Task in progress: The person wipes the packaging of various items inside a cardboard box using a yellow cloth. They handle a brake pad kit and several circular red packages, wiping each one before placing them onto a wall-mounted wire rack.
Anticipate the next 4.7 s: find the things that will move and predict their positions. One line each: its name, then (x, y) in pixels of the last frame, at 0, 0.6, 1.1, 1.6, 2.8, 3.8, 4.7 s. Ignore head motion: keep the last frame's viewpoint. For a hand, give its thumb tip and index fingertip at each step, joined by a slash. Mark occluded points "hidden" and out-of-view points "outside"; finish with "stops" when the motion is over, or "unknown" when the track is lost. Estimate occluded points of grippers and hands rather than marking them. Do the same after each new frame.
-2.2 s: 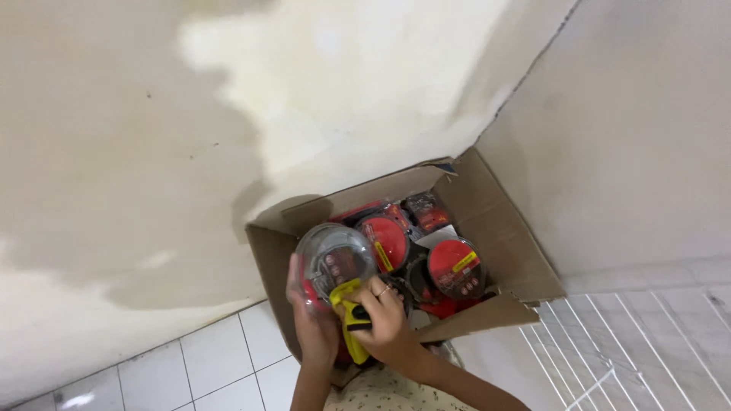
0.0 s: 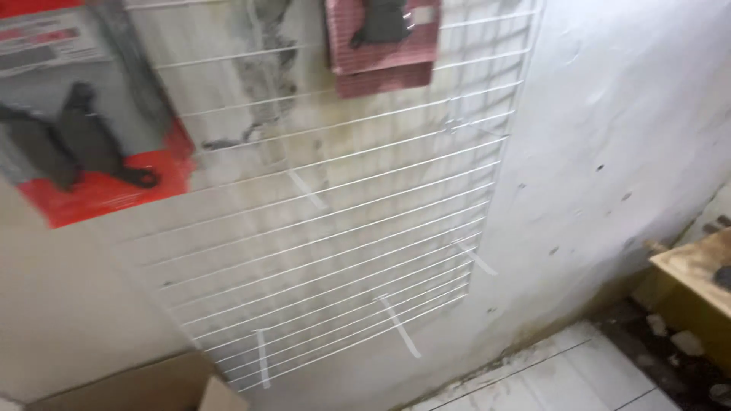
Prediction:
round clear brake shoe package with red backing: hidden hidden (542, 228) (608, 112) outside outside outside

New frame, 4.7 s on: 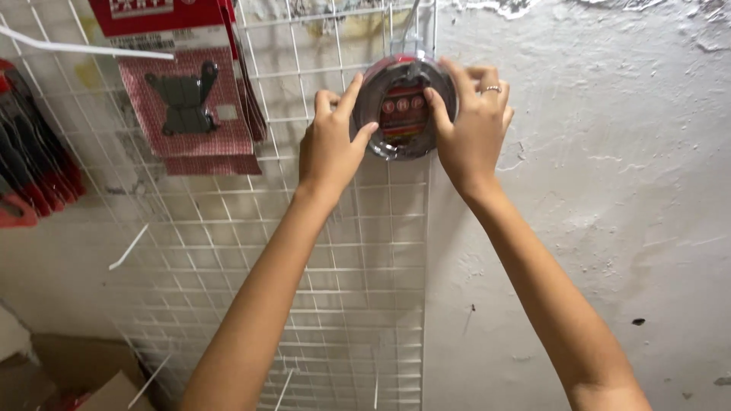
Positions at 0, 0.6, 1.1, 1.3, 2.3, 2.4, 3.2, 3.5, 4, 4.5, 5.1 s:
round clear brake shoe package with red backing: (404, 108) (313, 127) hidden hidden hidden hidden hidden hidden hidden hidden hidden
yellow cloth with black trim: hidden (33, 395) (33, 395) (33, 395) outside outside outside outside outside outside outside
left hand: (374, 126)/(356, 74) (115, 248)/(128, 246) outside outside outside outside outside outside outside outside outside
right hand: (429, 96)/(445, 66) (305, 222)/(292, 228) (8, 373)/outside (51, 395)/(59, 389) outside outside outside outside outside outside outside

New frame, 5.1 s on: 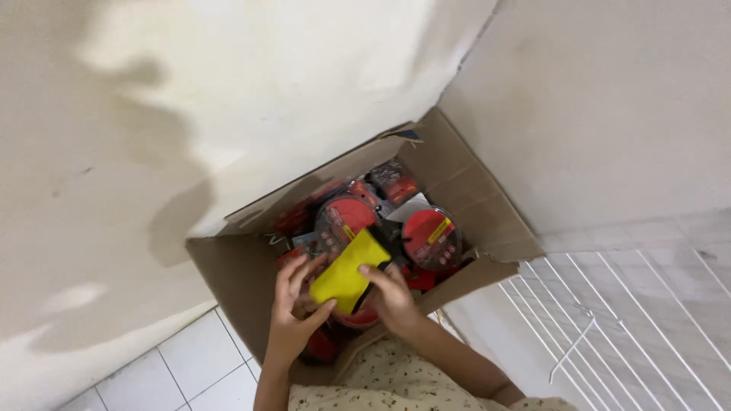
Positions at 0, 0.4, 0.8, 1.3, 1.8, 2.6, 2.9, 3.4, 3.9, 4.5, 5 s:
yellow cloth with black trim: (352, 271) (388, 324) (393, 318) (384, 309) (373, 308) (310, 314) (327, 261) (330, 255) (321, 296) (331, 269) (311, 264)
round red THP package with yellow label: (431, 239) (431, 239) (452, 249) (433, 256) (402, 254) (323, 277) (314, 291) (323, 275) (326, 290) (312, 299) (307, 293)
left hand: (332, 299)/(307, 258) (387, 277)/(375, 247) (433, 260)/(456, 225) (441, 263)/(437, 249) (397, 239)/(388, 225) (285, 263)/(306, 260) (285, 267)/(305, 262) (295, 260)/(305, 255) (286, 269)/(304, 228) (279, 274)/(300, 238) (265, 277)/(295, 234)
right hand: (367, 271)/(355, 258) (410, 321)/(388, 292) (410, 323)/(386, 307) (404, 316)/(381, 293) (387, 326)/(377, 305) (326, 311)/(312, 282) (331, 269)/(322, 236) (335, 271)/(321, 239) (327, 302)/(306, 273) (321, 280)/(314, 252) (308, 278)/(309, 248)

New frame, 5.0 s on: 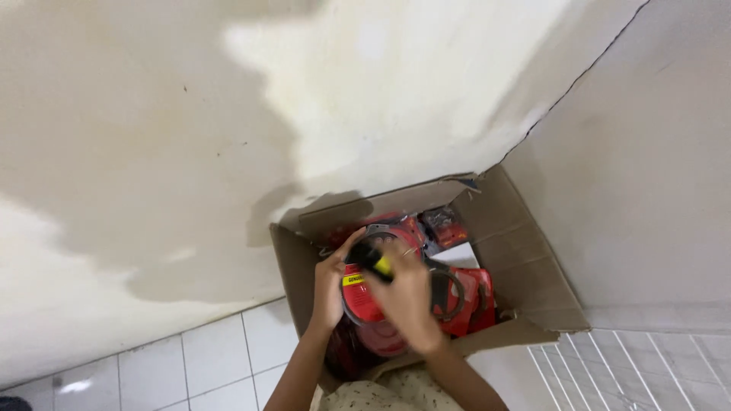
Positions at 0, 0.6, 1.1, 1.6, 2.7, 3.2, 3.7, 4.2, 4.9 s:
yellow cloth with black trim: (373, 260) (389, 252) (367, 285) (396, 272) (407, 275) (396, 269) (422, 287) (414, 265) (398, 286)
round red THP package with yellow label: (376, 280) (366, 283) (370, 281) (354, 272) (370, 286) (378, 296) (365, 278) (372, 286) (374, 290)
left hand: (333, 261)/(360, 233) (326, 269)/(340, 231) (330, 273)/(349, 246) (310, 265)/(331, 240) (328, 263)/(352, 238) (342, 267)/(367, 246) (328, 275)/(350, 247) (334, 269)/(358, 244) (333, 268)/(360, 243)
right hand: (365, 274)/(374, 247) (371, 273)/(370, 241) (372, 283)/(365, 255) (378, 287)/(374, 262) (406, 279)/(404, 249) (392, 277)/(394, 248) (402, 293)/(408, 278) (411, 263)/(417, 247) (398, 314)/(400, 317)

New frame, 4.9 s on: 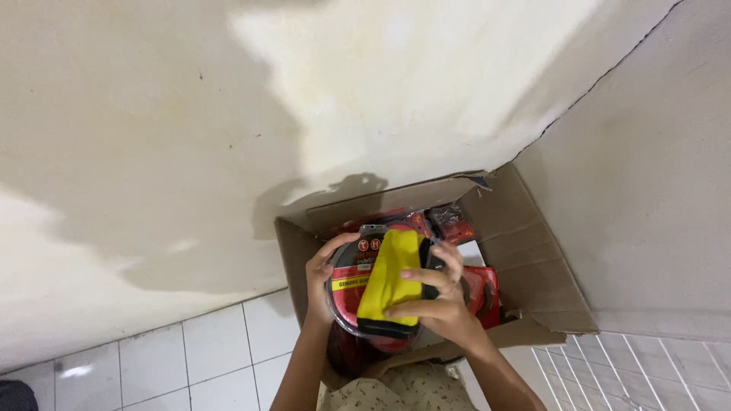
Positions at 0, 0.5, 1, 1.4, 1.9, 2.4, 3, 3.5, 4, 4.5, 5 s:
yellow cloth with black trim: (392, 281) (392, 274) (435, 259) (369, 274) (368, 274) (362, 293) (416, 272) (360, 294) (380, 283) (392, 285) (375, 277)
left hand: (326, 263)/(354, 239) (314, 266)/(337, 236) (321, 268)/(344, 238) (321, 264)/(341, 237) (320, 262)/(341, 236) (321, 266)/(341, 239) (325, 259)/(346, 232) (333, 265)/(354, 239) (332, 267)/(356, 241) (337, 270)/(357, 241) (339, 272)/(360, 251)
right hand: (392, 309)/(394, 312) (417, 284)/(435, 232) (438, 268)/(456, 248) (378, 307)/(357, 271) (375, 310)/(355, 269) (365, 325)/(348, 284) (423, 283)/(420, 246) (362, 302)/(363, 274) (393, 302)/(384, 275) (398, 295)/(400, 275) (391, 278)/(380, 250)

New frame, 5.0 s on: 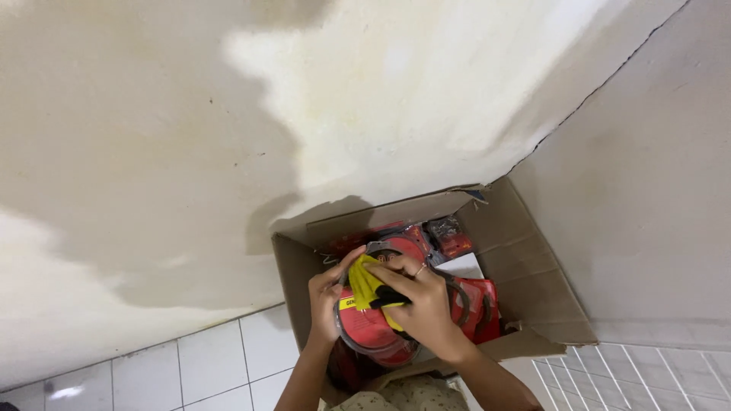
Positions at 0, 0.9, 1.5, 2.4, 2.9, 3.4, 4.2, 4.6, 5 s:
yellow cloth with black trim: (373, 287) (365, 316) (361, 284) (392, 265) (374, 309) (358, 307) (359, 304) (364, 285) (376, 279)
round red THP package with yellow label: (375, 304) (368, 292) (367, 295) (362, 284) (355, 279) (359, 281) (359, 283) (362, 288) (357, 294)
left hand: (338, 283)/(358, 261) (332, 278)/(342, 242) (328, 279)/(347, 247) (324, 274)/(339, 244) (318, 279)/(323, 249) (314, 283)/(325, 249) (318, 280)/(327, 249) (324, 282)/(335, 252) (324, 288)/(339, 259)
right hand: (389, 288)/(377, 260) (369, 322)/(356, 294) (377, 298)/(354, 269) (394, 270)/(386, 241) (373, 310)/(373, 276) (365, 314)/(360, 281) (362, 308)/(357, 281) (365, 290)/(362, 261) (375, 284)/(373, 255)

